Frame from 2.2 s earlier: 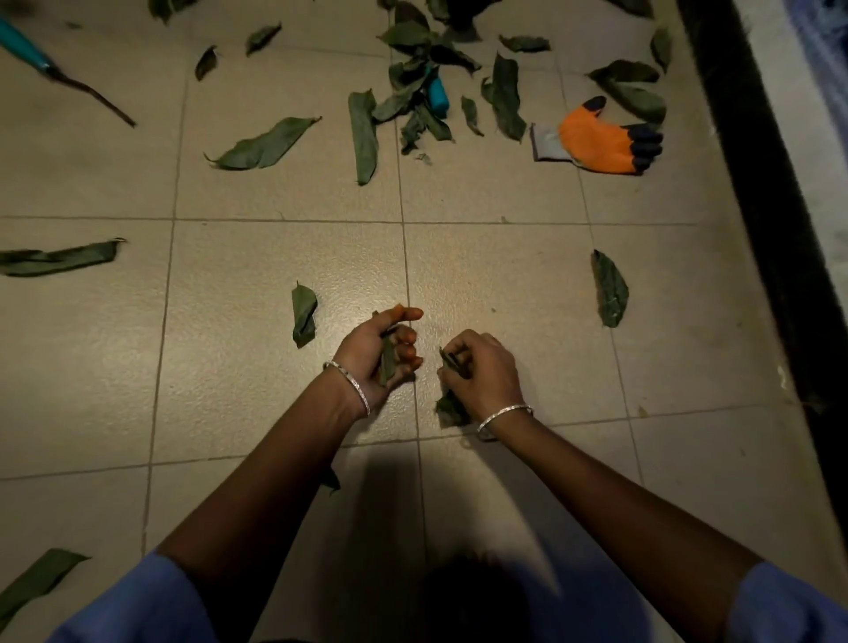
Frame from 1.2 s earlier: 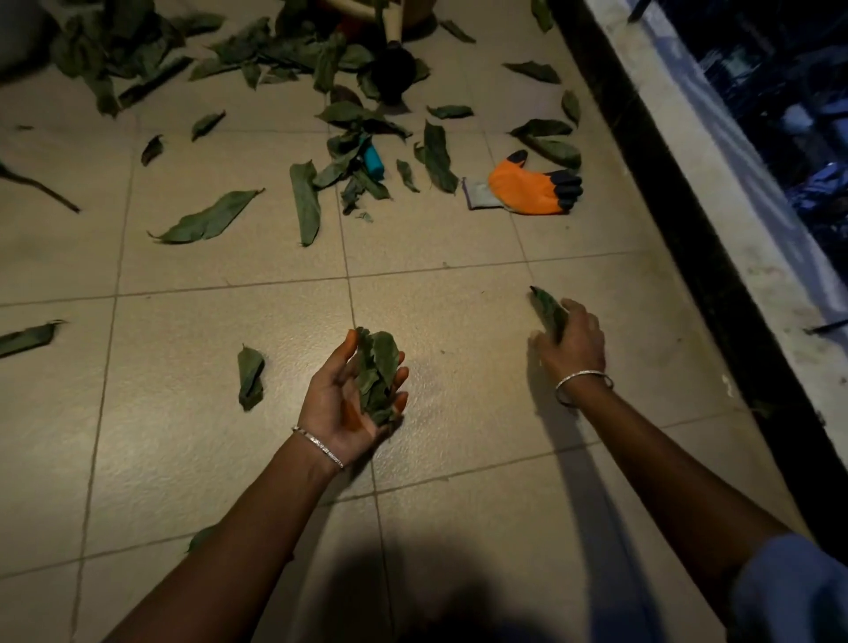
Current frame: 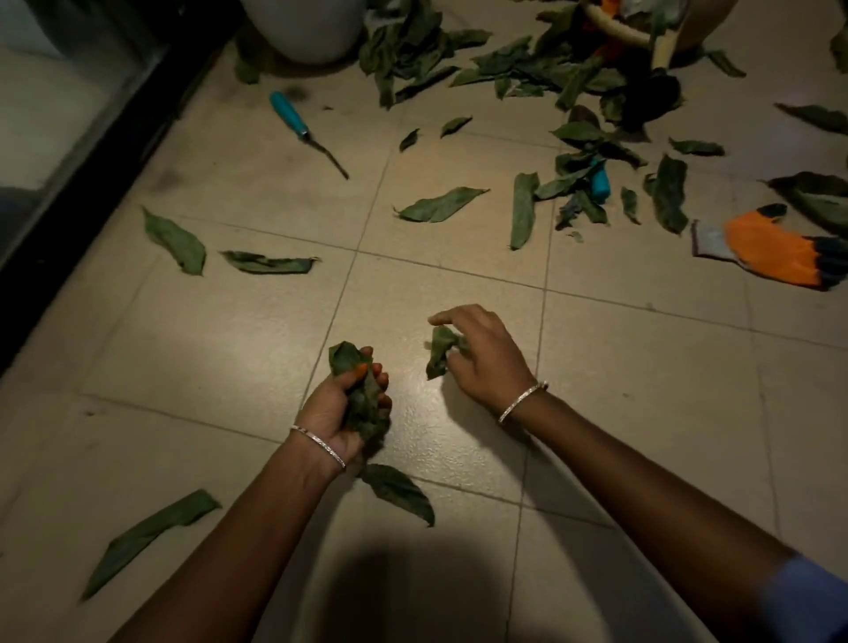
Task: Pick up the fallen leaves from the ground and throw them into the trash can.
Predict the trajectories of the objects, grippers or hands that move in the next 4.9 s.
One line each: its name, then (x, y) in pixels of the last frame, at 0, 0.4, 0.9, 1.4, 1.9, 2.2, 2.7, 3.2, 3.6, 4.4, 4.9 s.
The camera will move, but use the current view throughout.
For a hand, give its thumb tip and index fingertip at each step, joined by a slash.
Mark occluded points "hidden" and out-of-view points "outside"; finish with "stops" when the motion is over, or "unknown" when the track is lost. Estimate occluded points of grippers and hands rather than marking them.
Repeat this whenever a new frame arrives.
bunch of green leaves: (359, 391) (292, 407) (157, 541) (172, 513) outside outside outside outside outside hidden hidden
short folded leaf: (441, 350) (420, 359) (375, 487) (398, 422) (151, 379) hidden hidden hidden hidden hidden hidden
pointed dark green leaf: (399, 492) (399, 492) (399, 484) (426, 411) (271, 336) hidden hidden hidden hidden hidden hidden
long bent green leaf: (146, 534) (146, 534) (146, 534) (177, 500) outside hidden hidden hidden hidden hidden hidden
long curled leaf: (269, 264) (269, 264) (269, 264) (269, 264) (269, 264) (269, 264) (269, 264) (269, 264) (269, 264) (265, 261) (276, 295)
left hand: (371, 369)/(376, 356) (290, 380)/(294, 374) (169, 517)/(153, 516) (167, 515)/(148, 528) outside unknown
right hand: (453, 353)/(434, 326) (431, 357)/(435, 351) (357, 521)/(381, 479) (404, 434)/(388, 439) (102, 405)/(162, 439) unknown

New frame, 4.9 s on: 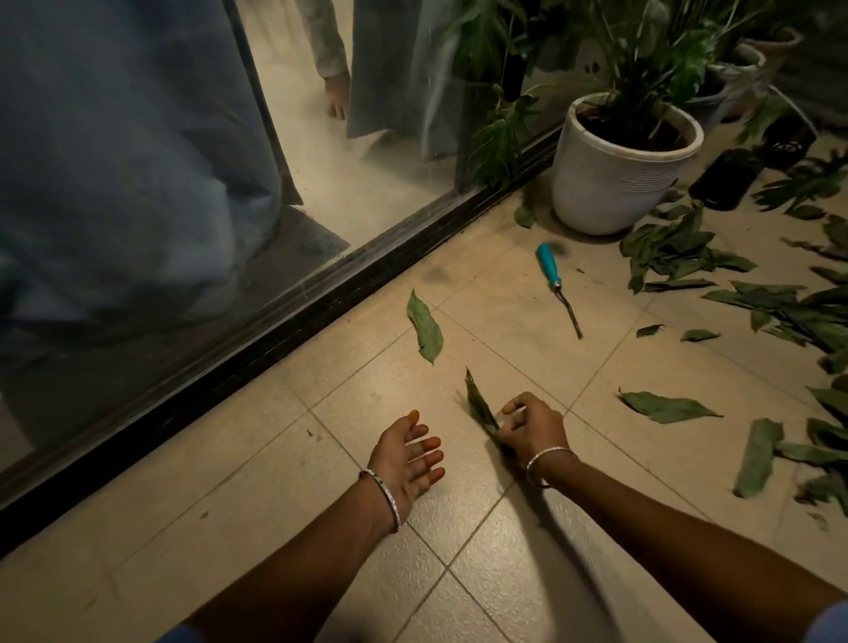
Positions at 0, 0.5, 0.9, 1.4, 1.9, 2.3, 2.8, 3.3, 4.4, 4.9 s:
long curled leaf: (484, 411) (389, 438) (363, 443) (420, 462) (538, 472) (526, 453) (566, 488) (636, 519) (621, 462) (627, 470)
flat light green leaf: (424, 326) (424, 326) (420, 323) (443, 395) (532, 441) hidden hidden hidden hidden hidden
broad wavy green leaf: (668, 407) (668, 407) (668, 407) (668, 407) (668, 407) (667, 407) (642, 468) (663, 529) hidden hidden
long narrow green leaf: (758, 456) (758, 456) (758, 456) (758, 456) (758, 456) (758, 456) (758, 456) (758, 456) (807, 450) (835, 477)
slender green leaf: (811, 453) (811, 453) (811, 453) (811, 453) (811, 453) (811, 453) (811, 453) (811, 453) (810, 427) (789, 497)
left hand: (421, 416)/(435, 431) (378, 403)/(400, 414) (350, 389)/(374, 403) (435, 387)/(440, 409) (550, 437)/(566, 447) (561, 418)/(566, 426) (615, 433)/(620, 469) (673, 493)/(697, 515) (661, 418)/(679, 438) (666, 425)/(684, 446)
right hand: (504, 435)/(505, 419) (418, 421)/(435, 405) (416, 370)/(417, 345) (472, 425)/(469, 419) (653, 465)/(659, 443) (637, 432)/(645, 397) (667, 489)/(659, 483) (793, 567)/(787, 536) (831, 463)/outside (809, 511)/(827, 498)

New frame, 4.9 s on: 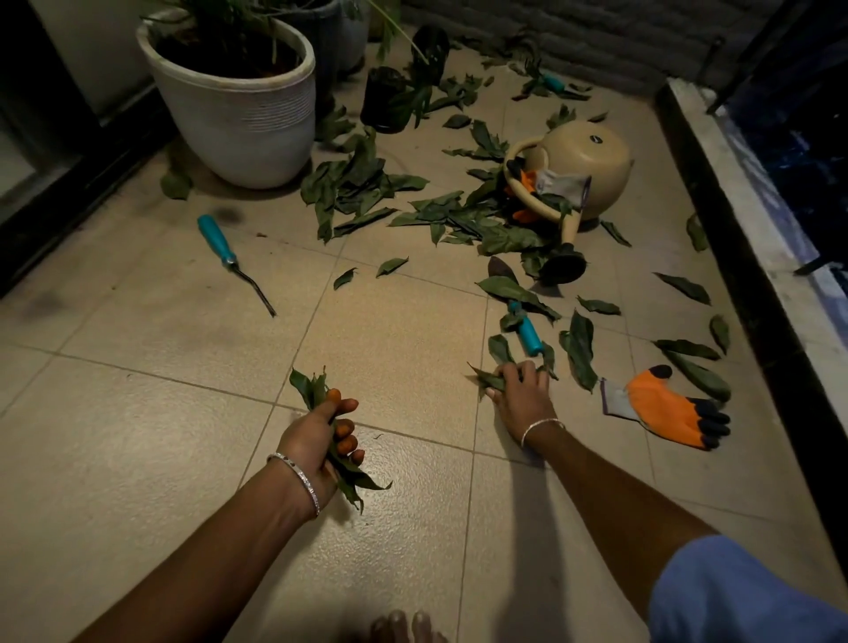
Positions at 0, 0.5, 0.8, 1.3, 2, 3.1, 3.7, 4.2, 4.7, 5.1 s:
long curled leaf: (337, 444) (343, 470) (349, 474) (349, 481) (267, 506) hidden hidden hidden hidden hidden
long narrow green leaf: (501, 353) (515, 398) (512, 380) (526, 398) (457, 427) hidden hidden hidden hidden hidden
slender green leaf: (488, 378) (570, 362) (547, 375) (512, 395) (462, 390) hidden hidden hidden hidden hidden
left hand: (339, 391)/(357, 406) (349, 414)/(369, 432) (354, 418)/(374, 436) (354, 420)/(373, 441) (269, 422)/(297, 450) unknown
right hand: (491, 390)/(501, 371) (566, 395)/(569, 384) (500, 396)/(524, 391) (523, 419)/(531, 418) (427, 433)/(426, 437) unknown

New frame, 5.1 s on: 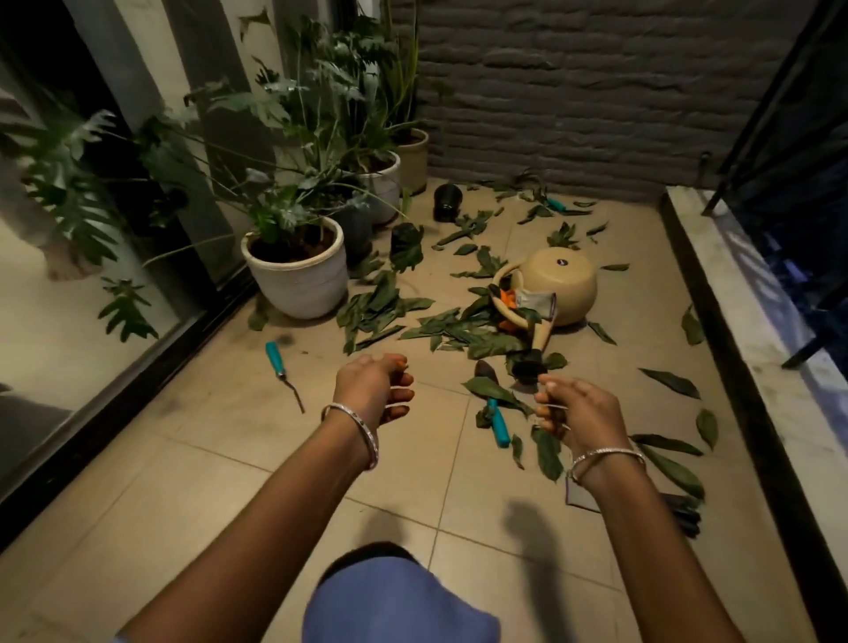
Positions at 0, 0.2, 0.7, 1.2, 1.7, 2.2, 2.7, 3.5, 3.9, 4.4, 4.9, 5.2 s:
small crumpled leaf: (482, 418) (482, 418) (482, 418) (483, 417) (404, 398) (318, 433) (308, 432) (368, 416) (421, 427) (462, 413) (464, 435) (468, 437)
small green leaf: (394, 372) (394, 372) (394, 372) (394, 372) (394, 372) (391, 374) (367, 370) (372, 405) hidden hidden hidden hidden
tiny dark leaf: (357, 382) (357, 382) (357, 382) (357, 382) (357, 382) (357, 382) (357, 382) (374, 402) hidden hidden hidden hidden
large dark twisted leaf: (547, 452) (547, 452) (547, 452) (547, 452) (547, 452) (547, 452) (547, 452) (547, 452) (547, 452) (549, 441) (567, 436) (483, 435)
left hand: (398, 364)/(409, 362) (450, 348)/(458, 354) (460, 355)/(462, 372) (437, 402)/(448, 409) (387, 392)/(399, 404) (323, 414)/(335, 414) (305, 400)/(326, 410) (364, 380)/(386, 398) (421, 401)/(431, 407) (476, 404)/(487, 410) (481, 403)/(488, 427) (477, 399)/(500, 426)
right hand: (552, 388)/(538, 383) (599, 408)/(587, 403) (547, 442)/(539, 439) (481, 422)/(481, 398) (405, 404)/(407, 397) (402, 383)/(392, 363) (372, 362)/(367, 357) (383, 403)/(389, 397) (441, 406)/(437, 404) (529, 436)/(565, 419) (564, 426)/(557, 424) (488, 412)/(490, 407)

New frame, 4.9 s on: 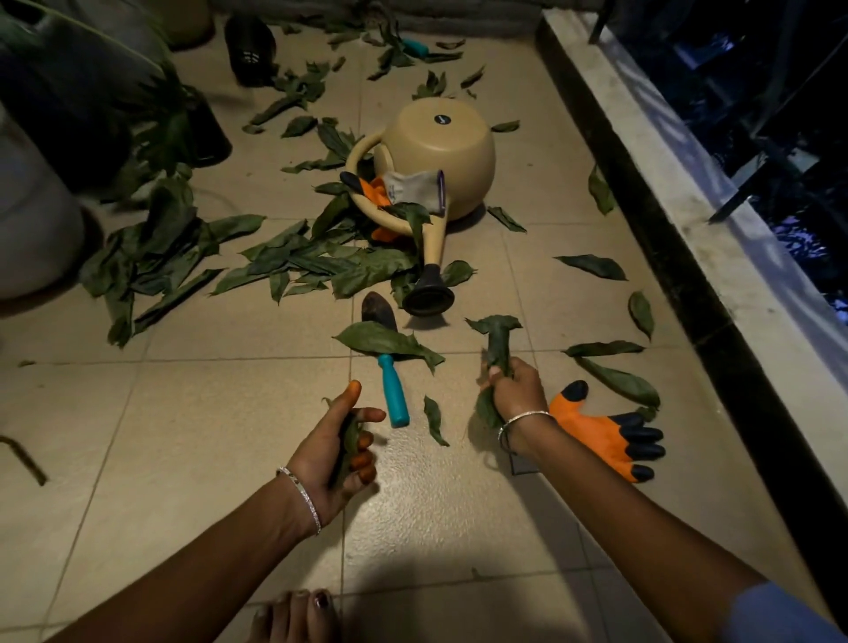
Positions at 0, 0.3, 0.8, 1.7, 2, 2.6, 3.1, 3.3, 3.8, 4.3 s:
large dark twisted leaf: (496, 378) (379, 429) (319, 438) (281, 445) (277, 443) (296, 433) (296, 429) (299, 428) (266, 434) outside
broad pointed green leaf: (384, 342) (384, 342) (384, 342) (376, 338) (377, 357) (493, 321) (492, 331) (481, 327) (473, 337) (272, 384)
small dark green leaf: (493, 323) (493, 323) (493, 323) (493, 323) (493, 323) hidden hidden hidden hidden (272, 409)
left hand: (362, 386)/(383, 419) (353, 384)/(403, 409) (323, 416)/(336, 412) (303, 429)/(300, 425) (304, 424)/(295, 427) (323, 412)/(316, 423) (323, 405)/(314, 421) (327, 402)/(316, 421) (290, 405)/(285, 415) outside
right hand: (491, 371)/(481, 370) (377, 397)/(379, 385) (372, 402)/(375, 397) (406, 360)/(403, 324) (422, 376)/(411, 359) (526, 328)/(524, 310) (553, 319)/(565, 304) (481, 328)/(499, 302) (473, 349)/(480, 358) (237, 353)/(254, 377)

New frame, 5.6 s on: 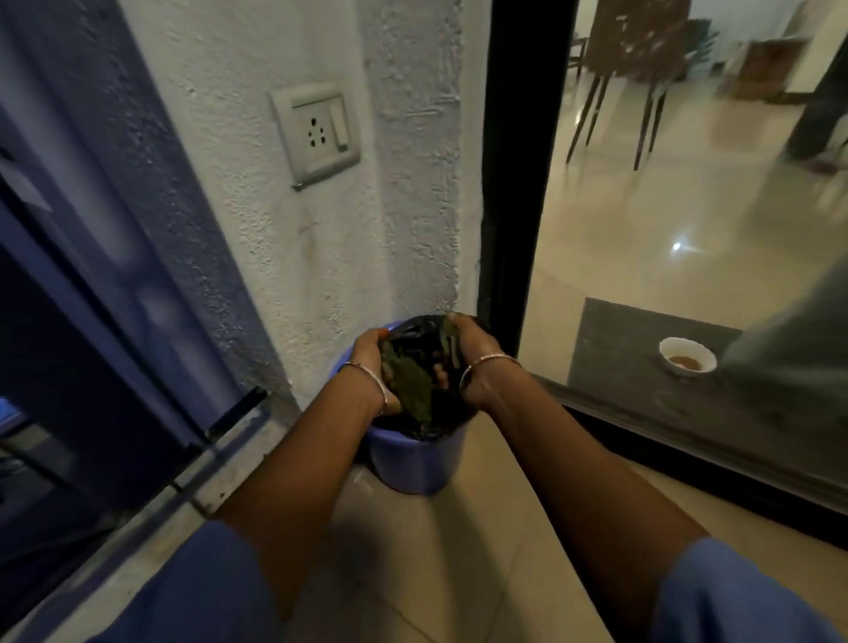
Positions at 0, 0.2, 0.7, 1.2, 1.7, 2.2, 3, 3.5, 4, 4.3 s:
left hand: (399, 328)/(435, 345) (379, 325)/(416, 359) (534, 408)/(554, 411) unknown
right hand: (443, 313)/(428, 335) (440, 311)/(426, 334) (686, 451)/(656, 451) unknown

